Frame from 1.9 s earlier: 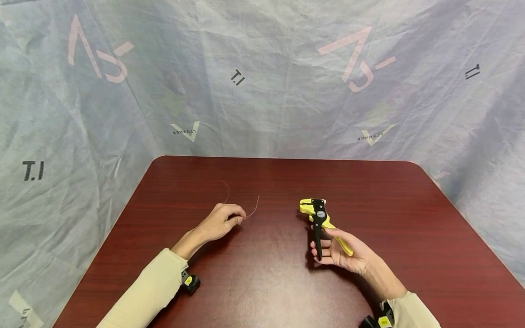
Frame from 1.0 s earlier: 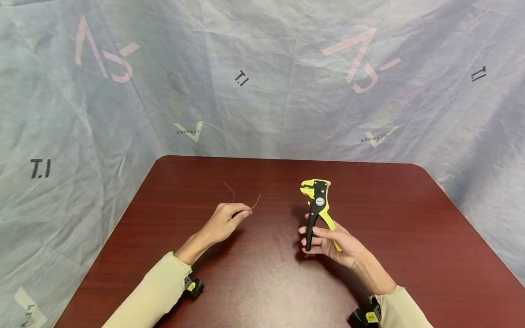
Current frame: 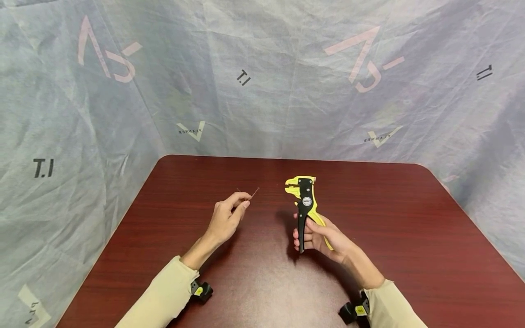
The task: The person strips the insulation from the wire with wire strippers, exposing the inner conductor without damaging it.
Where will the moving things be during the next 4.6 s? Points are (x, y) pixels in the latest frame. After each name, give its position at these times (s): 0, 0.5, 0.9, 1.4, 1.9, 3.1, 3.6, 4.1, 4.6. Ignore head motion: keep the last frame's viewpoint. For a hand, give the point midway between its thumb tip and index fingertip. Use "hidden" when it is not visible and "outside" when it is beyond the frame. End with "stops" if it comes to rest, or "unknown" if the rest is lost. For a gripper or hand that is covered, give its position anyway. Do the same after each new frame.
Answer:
thin brown wire: (244, 201) (237, 227) (241, 231) (247, 234) (247, 236) (250, 239) (249, 239) (247, 240) (254, 235)
yellow and black wire stripper: (306, 205) (298, 203) (294, 208) (288, 214) stops
right hand: (300, 219) (292, 219) (288, 226) (283, 233) (282, 236) (284, 241) (284, 245) (280, 253) (281, 251)

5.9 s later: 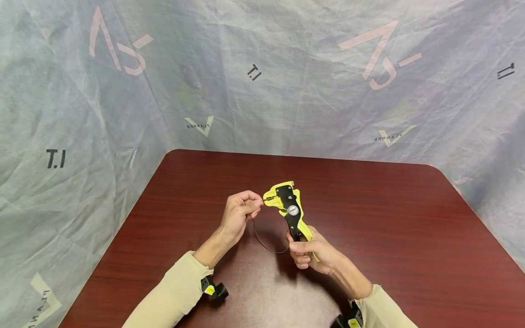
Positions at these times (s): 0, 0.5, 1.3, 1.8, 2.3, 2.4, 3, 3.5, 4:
thin brown wire: (257, 236) (256, 236) (241, 229) (242, 230) (239, 231) (239, 233) (240, 239) stops
yellow and black wire stripper: (294, 213) (293, 213) (317, 205) (324, 210) (326, 215) (327, 216) (329, 221) stops
left hand: (262, 203) (260, 203) (243, 196) (240, 191) (242, 193) (242, 193) (246, 200) (249, 203) (250, 199)
right hand: (292, 247) (292, 246) (311, 236) (315, 236) (319, 239) (319, 240) (326, 243) (327, 241) (328, 237)

